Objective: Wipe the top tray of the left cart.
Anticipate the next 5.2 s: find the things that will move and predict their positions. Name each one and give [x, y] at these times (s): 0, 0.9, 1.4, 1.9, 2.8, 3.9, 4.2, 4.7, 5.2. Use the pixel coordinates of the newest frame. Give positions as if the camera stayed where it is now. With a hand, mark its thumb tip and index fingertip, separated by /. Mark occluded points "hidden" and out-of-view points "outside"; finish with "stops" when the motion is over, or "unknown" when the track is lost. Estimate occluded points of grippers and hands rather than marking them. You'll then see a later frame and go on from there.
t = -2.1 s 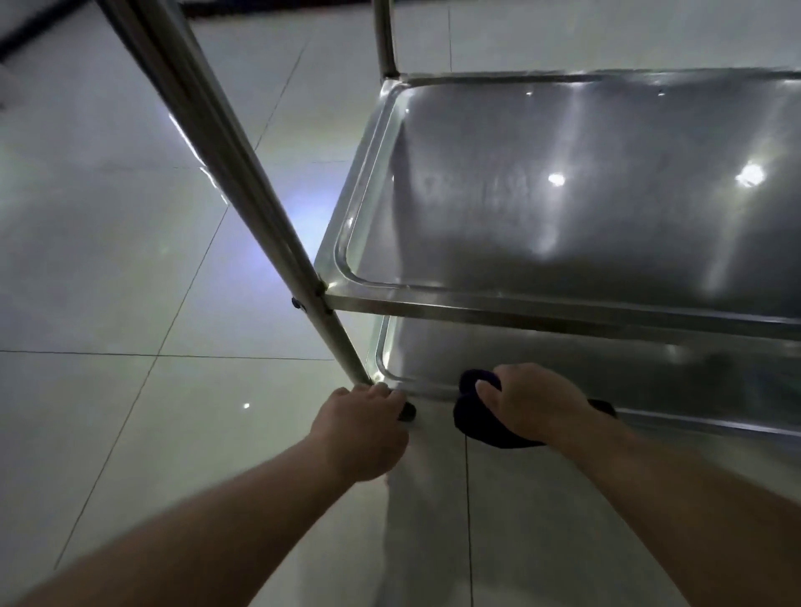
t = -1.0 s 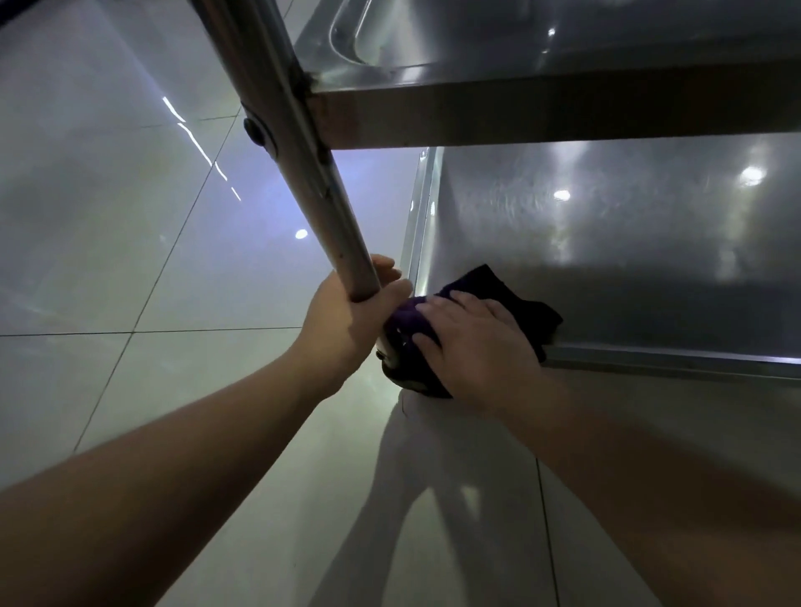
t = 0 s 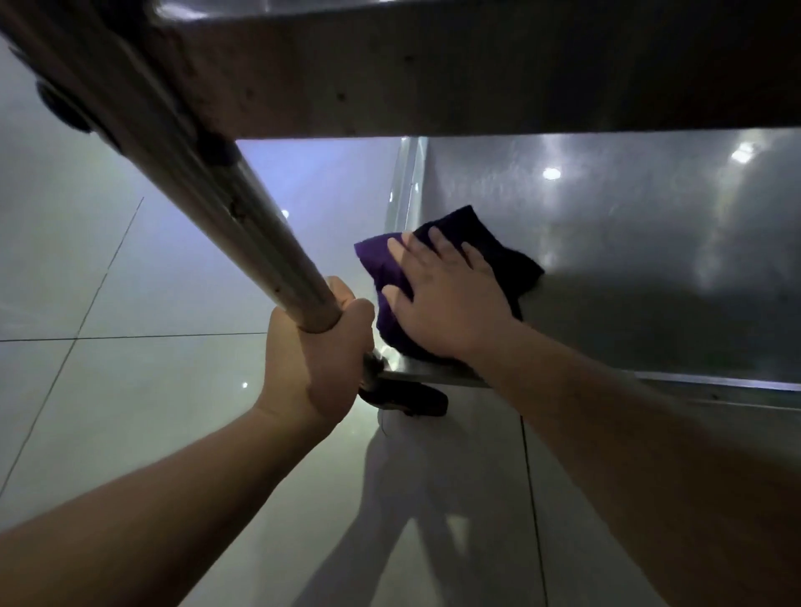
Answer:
dark purple cleaning cloth: [444, 278] [435, 287] [791, 237] [435, 258] [755, 347] outside outside outside [800, 236]
left hand: [362, 301]/[356, 329] [361, 305]/[370, 331] [366, 312]/[366, 338] [358, 303]/[363, 330] [384, 381]/[347, 370] [698, 306]/[672, 286] [706, 313]/[660, 279] [708, 310]/[659, 278] [706, 304]/[656, 281]
right hand: [391, 282]/[394, 237] [385, 290]/[386, 249] [732, 205]/[762, 187] [385, 261]/[386, 222] [698, 352]/[670, 291] outside outside outside [757, 236]/[738, 197]

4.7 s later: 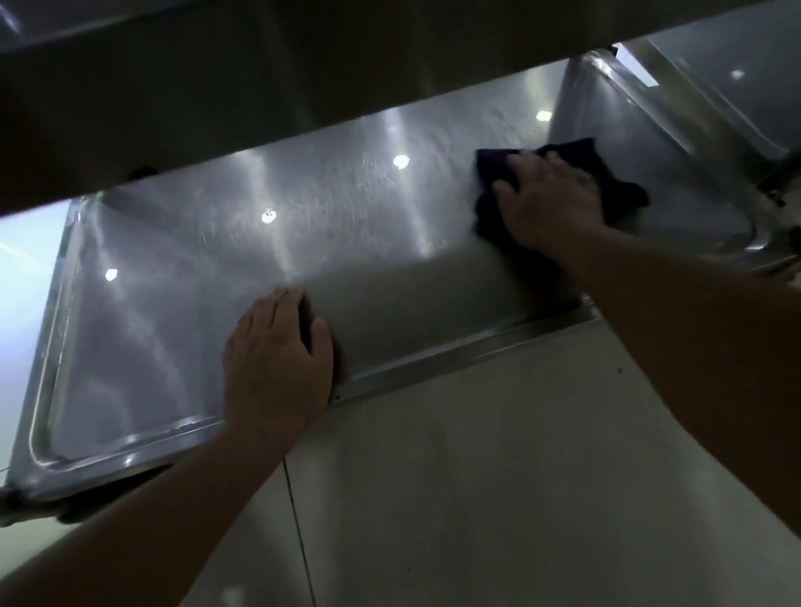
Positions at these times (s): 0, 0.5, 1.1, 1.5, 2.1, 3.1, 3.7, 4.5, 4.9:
dark purple cleaning cloth: [554, 198] [401, 223] [676, 209] [454, 298] [708, 227] [503, 317] [422, 344] [494, 221] [364, 303]
left hand: [315, 319]/[297, 297] [306, 316]/[293, 301] [311, 319]/[295, 303] [311, 322]/[294, 304] [313, 317]/[296, 305] [311, 319]/[295, 309] [293, 342]/[285, 313] [296, 356]/[280, 321] [262, 352]/[264, 318]
right hand: [500, 183]/[515, 160] [359, 237]/[354, 203] [619, 191]/[638, 165] [406, 320]/[399, 274] [657, 206]/[684, 188] [452, 325]/[464, 289] [378, 369]/[381, 331] [440, 203]/[460, 179] [317, 321]/[313, 285]

